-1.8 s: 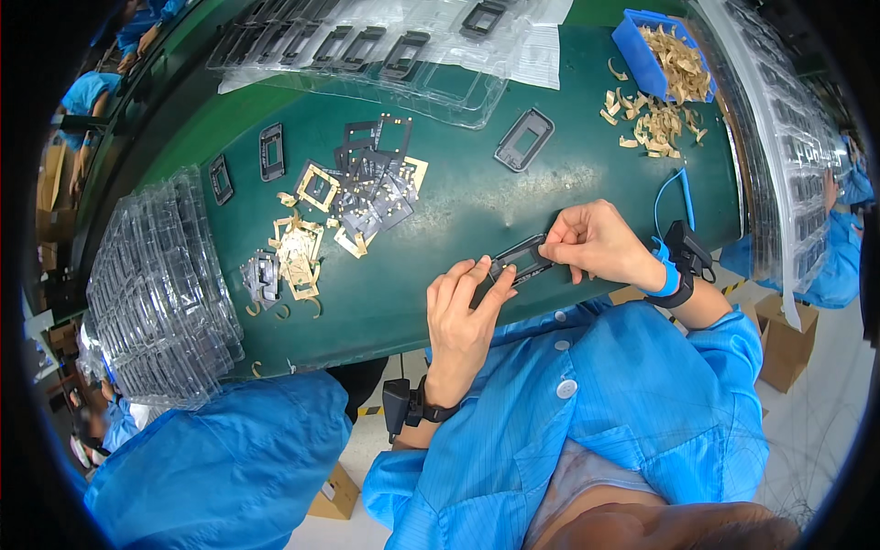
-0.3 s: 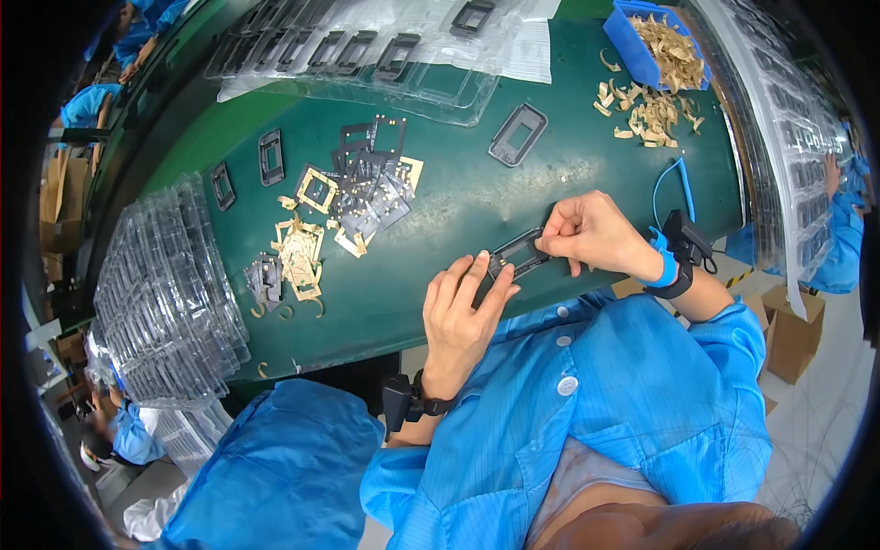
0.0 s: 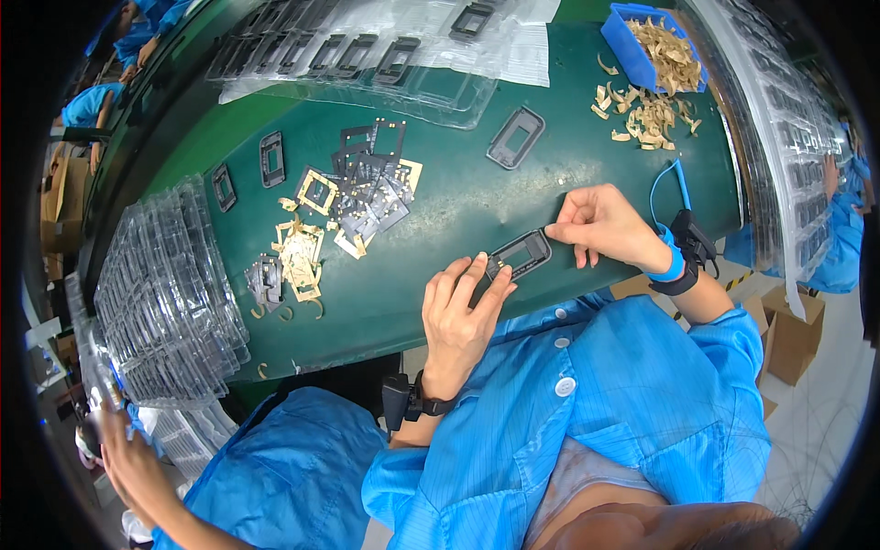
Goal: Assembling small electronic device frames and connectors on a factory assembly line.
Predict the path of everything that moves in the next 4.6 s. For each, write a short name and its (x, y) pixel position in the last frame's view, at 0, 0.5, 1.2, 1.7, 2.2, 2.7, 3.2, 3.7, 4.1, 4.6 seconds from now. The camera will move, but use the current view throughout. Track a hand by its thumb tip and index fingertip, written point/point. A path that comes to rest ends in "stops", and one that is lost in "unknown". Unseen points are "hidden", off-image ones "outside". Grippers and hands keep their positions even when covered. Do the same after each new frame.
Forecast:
black plastic device frame with gold contacts: (520, 256) (513, 259) (510, 259) (510, 258) (512, 256) (511, 254) (521, 247) (529, 239) (525, 239) (519, 235)
left hand: (507, 289)/(505, 267) (509, 288)/(507, 267) (524, 283)/(529, 245) (520, 272)/(530, 236) (514, 286)/(535, 257) (504, 282)/(529, 253) (527, 266)/(519, 230) (524, 262)/(514, 229) (520, 261)/(507, 229) (516, 257)/(501, 228)
right hand: (547, 230)/(566, 237) (545, 263)/(526, 232) (543, 269)/(523, 234) (542, 270)/(524, 234) (544, 268)/(525, 233) (542, 269)/(521, 230) (550, 253)/(537, 228) (549, 252)/(536, 231) (547, 251)/(534, 230) (546, 250)/(528, 226)

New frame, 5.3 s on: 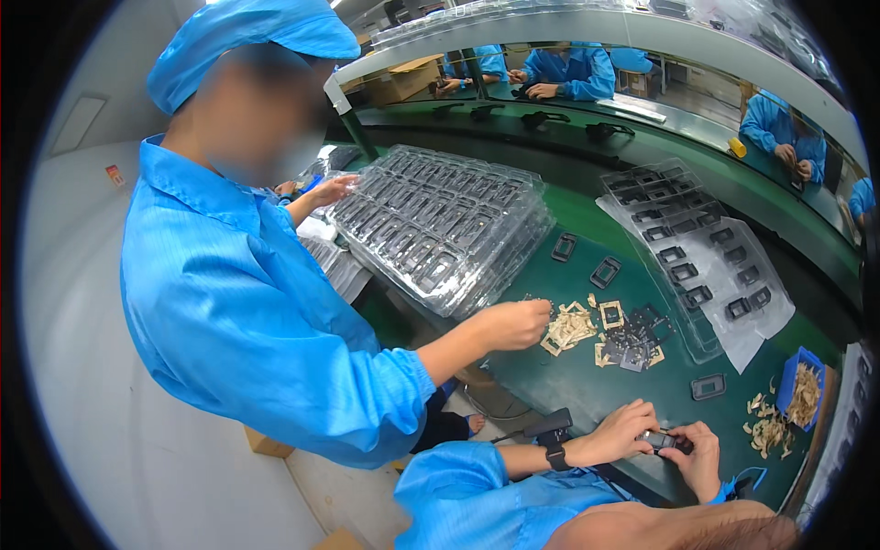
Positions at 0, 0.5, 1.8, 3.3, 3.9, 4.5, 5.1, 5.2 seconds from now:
black plastic device frame with gold contacts: (665, 441) (663, 437) (658, 430) (645, 452) (636, 443) (644, 448) (645, 454) (647, 459)
left hand: (649, 451)/(655, 430) (648, 448)/(654, 429) (648, 439)/(657, 419) (635, 480)/(639, 427) (634, 471)/(637, 447) (637, 468)/(638, 448) (637, 478)/(640, 455) (636, 478)/(640, 456)
right hand: (661, 455)/(674, 435) (663, 448)/(673, 434) (655, 442)/(671, 424) (646, 440)/(650, 434) stops

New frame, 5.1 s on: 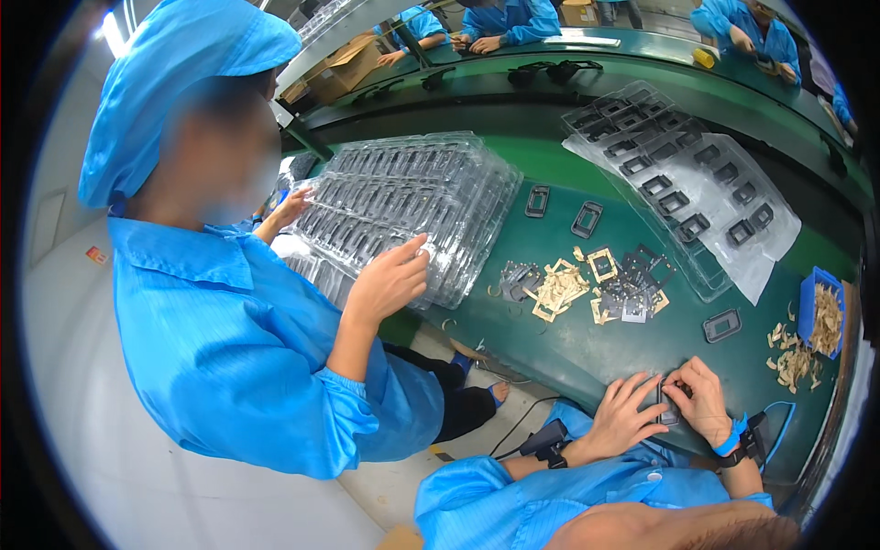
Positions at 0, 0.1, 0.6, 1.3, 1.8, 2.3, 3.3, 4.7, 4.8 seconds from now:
left hand: (663, 428)/(662, 404) (662, 429)/(662, 404) (649, 427)/(654, 403) (654, 427)/(676, 384) (652, 422)/(670, 399) (656, 421)/(667, 397) (663, 419)/(662, 400) (670, 398)/(669, 388) (671, 395)/(669, 389)
right hand: (668, 389)/(673, 382) (670, 390)/(674, 384) (665, 386)/(666, 378) (683, 408)/(687, 389) (672, 424)/(680, 399) (677, 425)/(681, 401) (677, 400)/(672, 391) (679, 403)/(686, 396) (680, 402)/(686, 396)

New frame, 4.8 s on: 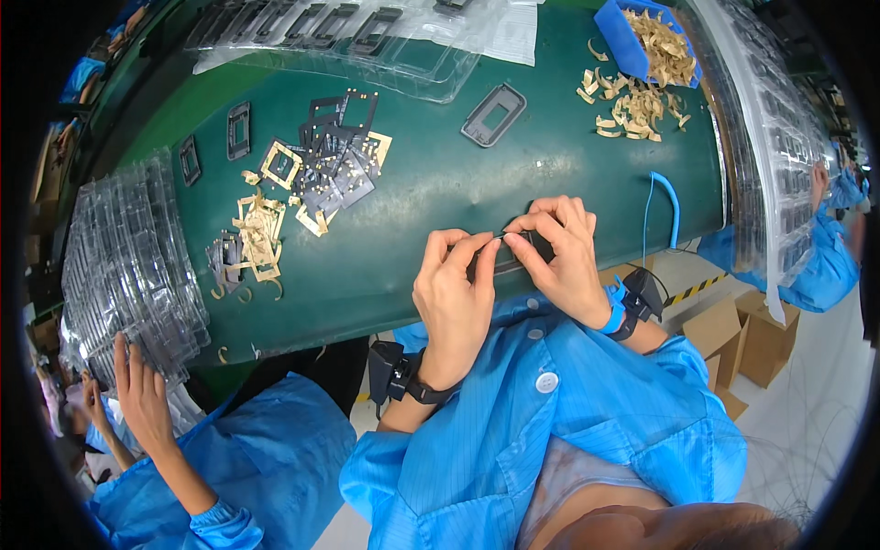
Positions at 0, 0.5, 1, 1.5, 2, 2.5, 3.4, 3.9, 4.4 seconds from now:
black plastic device frame with gold contacts: (503, 252) (505, 254) (506, 252) (518, 239) (518, 240) (499, 248) (484, 260) stops
left hand: (492, 244)/(485, 236) (493, 242)/(487, 236) (488, 239)/(483, 234) (493, 229)/(488, 224) (494, 230)/(489, 225) (489, 246)/(471, 216) (478, 258)/(452, 226) (478, 259)/(450, 227) (475, 263)/(449, 235)
right hand: (511, 241)/(514, 229) (513, 239)/(516, 227) (515, 235)/(519, 226) (524, 219)/(532, 218) (516, 228)/(523, 222) (499, 235)/(518, 228) (501, 245)/(504, 235) (493, 241)/(506, 229) (491, 242)/(505, 231)

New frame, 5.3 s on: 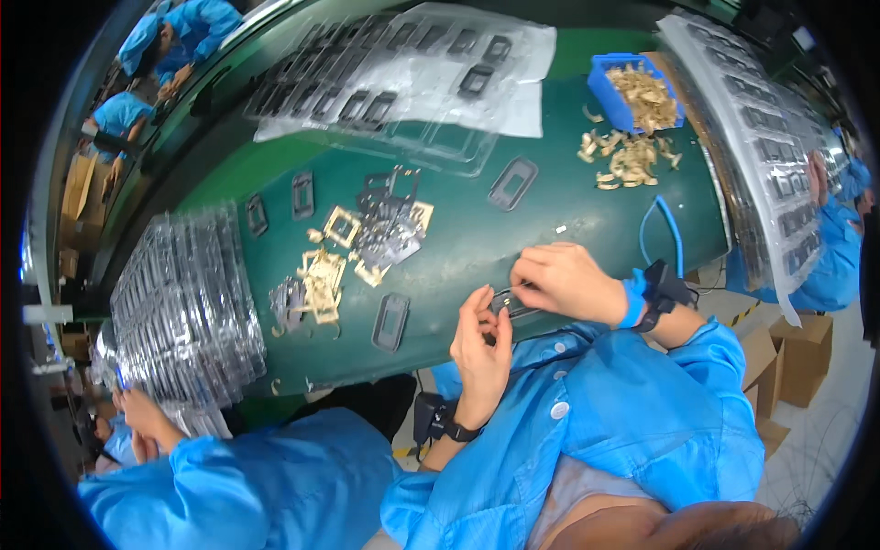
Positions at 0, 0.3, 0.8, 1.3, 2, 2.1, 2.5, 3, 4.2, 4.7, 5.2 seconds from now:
dark gray plastic device frame: (390, 322) (390, 322) (419, 288) (454, 223) stops
left hand: (505, 310)/(484, 286) (497, 318)/(475, 292) (436, 292)/(391, 270) (523, 318)/(483, 254) (520, 318)/(489, 266) (522, 319)/(490, 267) (523, 317)/(490, 269) (529, 311)/(519, 279) (525, 320)/(507, 269) (527, 319)/(505, 265) (518, 316)/(506, 270)
right hand: (519, 294)/(527, 282) (503, 302)/(513, 287) (514, 294)/(518, 286) (522, 291)/(524, 283) (526, 292)/(527, 282) (531, 291)/(527, 282) (551, 283)/(544, 271) (543, 304)/(534, 275) (537, 303)/(527, 294) (532, 313)/(526, 308) (536, 307)/(534, 305)

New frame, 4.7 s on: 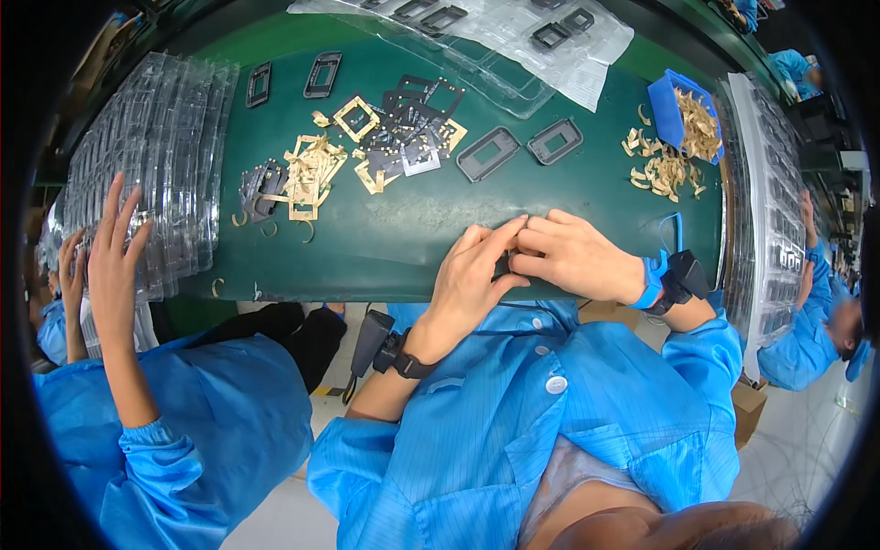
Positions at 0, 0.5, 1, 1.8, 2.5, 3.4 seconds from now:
black plastic device frame with gold contacts: (510, 258) (511, 260) (527, 261) (526, 260) (536, 259) (533, 251)
left hand: (520, 281)/(523, 217) (512, 276)/(521, 223) (513, 285)/(515, 263) (515, 284)/(522, 271) (519, 282)/(511, 275) (531, 273)/(529, 264)
right hand: (532, 276)/(528, 269) (534, 272)/(534, 269) (693, 156)/(699, 155) (547, 287)/(546, 273) (557, 280)/(557, 269) (549, 271)/(551, 266)

